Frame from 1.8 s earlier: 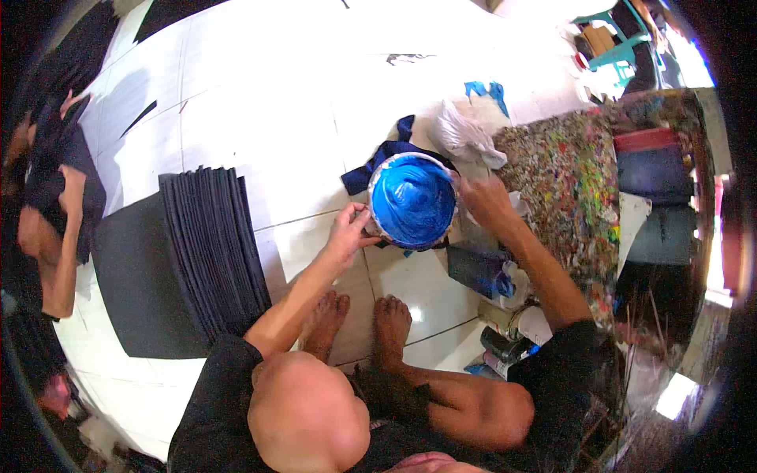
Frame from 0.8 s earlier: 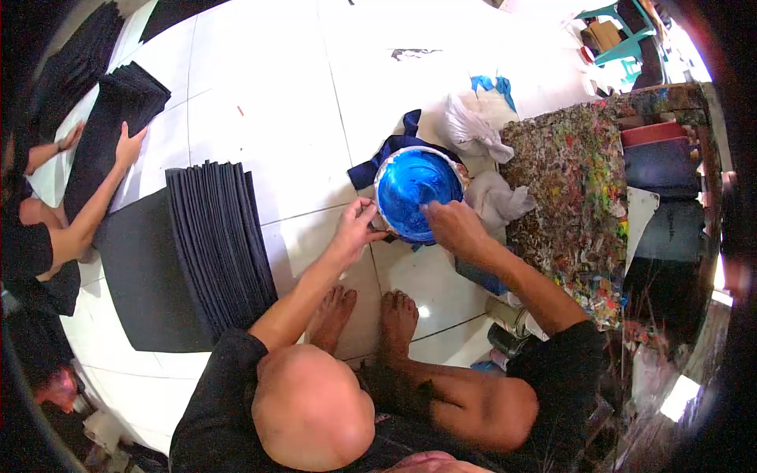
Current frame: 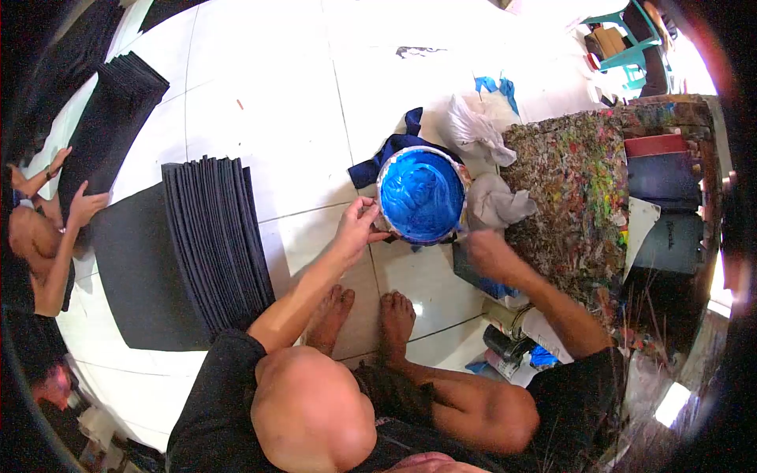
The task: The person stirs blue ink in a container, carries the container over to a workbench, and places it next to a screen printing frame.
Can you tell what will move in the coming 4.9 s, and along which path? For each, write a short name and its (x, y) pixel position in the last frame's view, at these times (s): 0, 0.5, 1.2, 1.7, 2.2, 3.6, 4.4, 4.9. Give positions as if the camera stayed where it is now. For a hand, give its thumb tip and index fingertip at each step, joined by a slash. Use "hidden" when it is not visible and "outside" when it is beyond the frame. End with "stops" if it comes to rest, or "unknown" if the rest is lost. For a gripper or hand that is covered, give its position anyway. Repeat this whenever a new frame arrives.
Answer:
ink-stained stirring stick: (455, 238) (449, 234) (436, 220) (422, 212) (419, 194) (433, 249) (440, 173) (436, 155)
right hand: (469, 239)/(470, 231) (459, 237)/(457, 231) (441, 220)/(440, 214) (430, 220)/(430, 214) (426, 210)/(430, 196) (440, 264)/(440, 259) (440, 197)/(445, 192) (449, 172)/(449, 163)

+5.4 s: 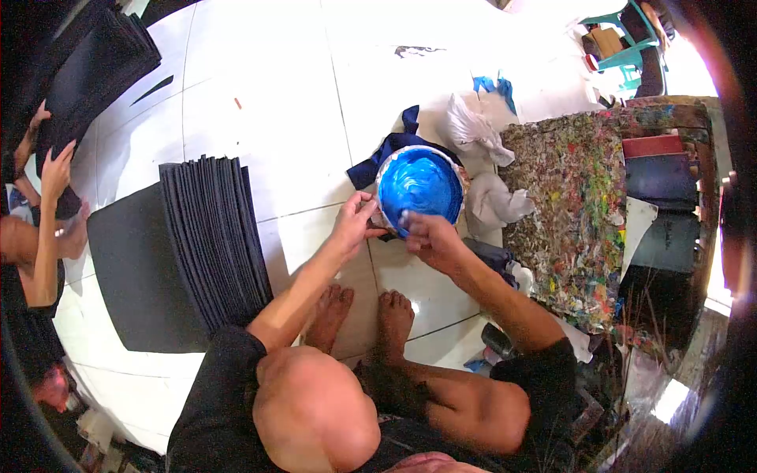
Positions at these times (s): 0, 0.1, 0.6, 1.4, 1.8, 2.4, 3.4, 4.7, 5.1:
ink-stained stirring stick: (405, 220) (414, 207) (422, 197) (417, 210) (418, 180) (438, 178) (462, 223) (432, 236) (443, 220)
right hand: (413, 215)/(410, 222) (421, 208)/(416, 218) (438, 199)/(441, 201) (443, 208)/(445, 207) (431, 195)/(433, 194) (442, 196)/(443, 195) (470, 219)/(472, 211) (431, 230)/(438, 237) (456, 196)/(460, 203)

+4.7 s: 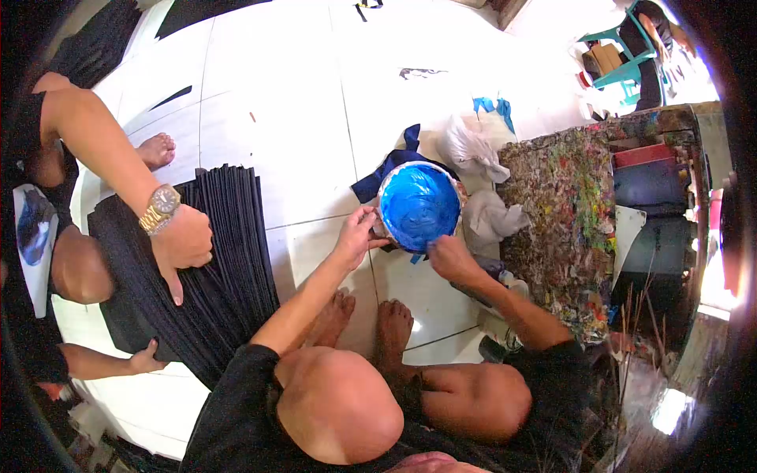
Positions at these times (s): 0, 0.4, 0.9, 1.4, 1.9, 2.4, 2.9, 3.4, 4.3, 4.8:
ink-stained stirring stick: (429, 245) (440, 230) (435, 199) (430, 184) (437, 184) hidden hidden hidden (418, 260) (419, 245)
left hand: (375, 214)/(380, 211) (374, 213)/(380, 212) (374, 213)/(379, 214) (376, 212)/(382, 213) (380, 217)/(382, 213) (386, 211)/(389, 208) (387, 215)/(390, 211) (386, 214)/(388, 213) (371, 220)/(376, 214) (365, 192)/(373, 173)
right hand: (428, 239)/(435, 246) (452, 209)/(457, 215) (450, 211)/(453, 210) (440, 199)/(442, 201) (444, 201)/(444, 197) (450, 181)/(455, 184) (432, 202)/(436, 199) (452, 208)/(451, 198) (453, 269)/(431, 272) (438, 260)/(435, 250)

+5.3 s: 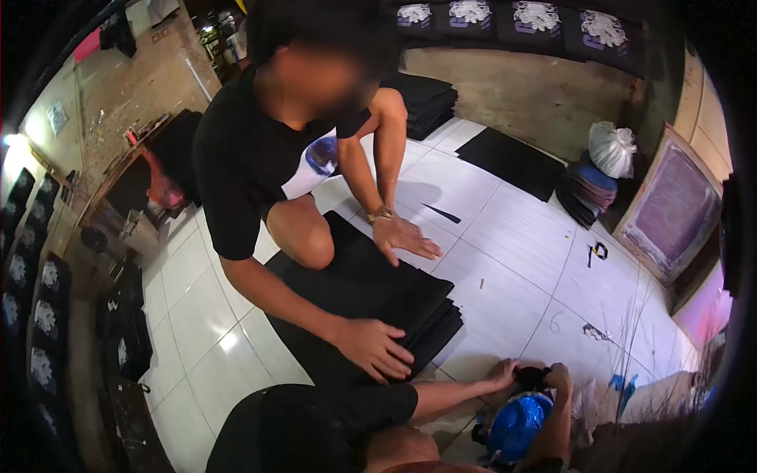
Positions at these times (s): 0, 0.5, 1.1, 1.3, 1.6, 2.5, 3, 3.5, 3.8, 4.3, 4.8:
left hand: (513, 373)/(520, 362) (536, 346)/(539, 351) (531, 354)/(535, 361) (532, 354)/(537, 360) (532, 352)/(539, 358) (540, 349)/(549, 357) (537, 352)/(546, 360) (524, 353)/(527, 360) (520, 345)/(531, 354) (530, 356)/(534, 365) (534, 352)/(543, 359)
right hand: (544, 375)/(549, 375) (540, 350)/(535, 351) (525, 366)/(525, 366) (532, 362)/(531, 361) (525, 372)/(526, 370) (524, 381)/(526, 374) (532, 366)/(532, 364) (520, 378)/(518, 371) (533, 375)/(539, 354) (522, 377)/(525, 368) (532, 352)/(532, 353)

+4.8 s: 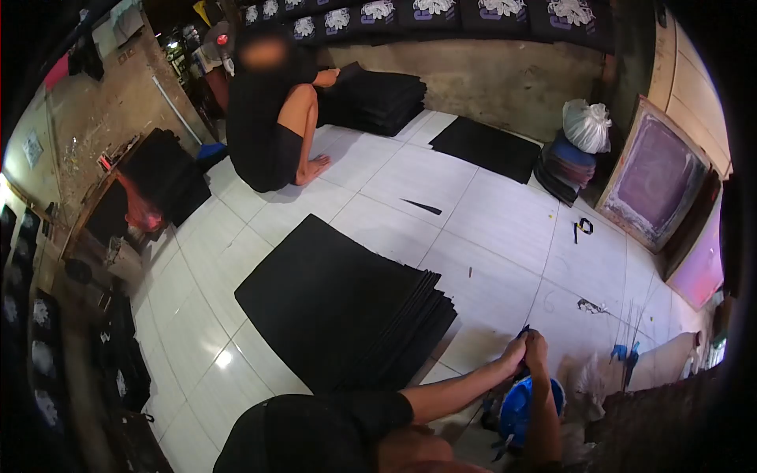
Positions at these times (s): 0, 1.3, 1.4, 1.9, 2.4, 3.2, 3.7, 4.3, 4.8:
navy blue rag: (524, 349) (520, 333) (522, 327) (512, 316) (521, 319) (526, 308) stops
left hand: (531, 333)/(540, 338) (520, 316)/(529, 320) (525, 314)/(530, 311) (507, 290)/(519, 293) (523, 296)/(529, 291) (527, 301)/(537, 304) (530, 314)/(537, 308) stops
right hand: (529, 333)/(529, 333) (523, 320)/(521, 317) (524, 314)/(524, 311) (518, 327)/(510, 322) (515, 338)/(515, 318) (520, 339)/(525, 314) (511, 349)/(526, 322) (509, 353)/(523, 329) (504, 352)/(524, 324)

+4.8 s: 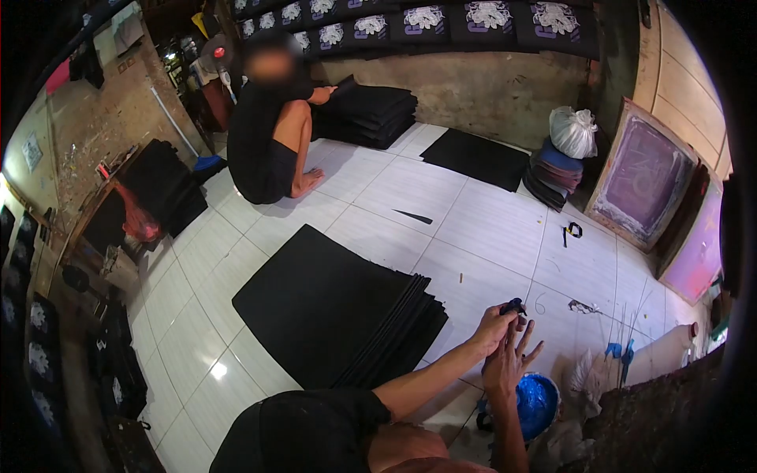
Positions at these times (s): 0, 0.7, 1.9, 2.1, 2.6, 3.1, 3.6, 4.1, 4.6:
ink-stained stirring stick: hidden hidden hidden hidden hidden hidden (511, 437) (545, 423) (530, 392)
navy blue rag: (513, 310) (513, 314) (505, 312) (499, 312) (491, 314) (504, 320) (511, 359) stops
left hand: (519, 310)/(524, 309) (519, 312)/(521, 313) (513, 312)/(517, 312) (506, 311)/(510, 310) (499, 307)/(502, 313) (508, 316)/(510, 322) (502, 344)/(494, 347) (499, 360)/(498, 353) (495, 363)/(495, 356)
right hand: (495, 350)/(512, 322) (494, 352)/(505, 328) (489, 353)/(500, 326) (485, 354)/(494, 327) (489, 354)/(495, 325) (491, 356)/(503, 335) (520, 439)/(521, 450) (542, 436)/(544, 441) (528, 411)/(532, 398)

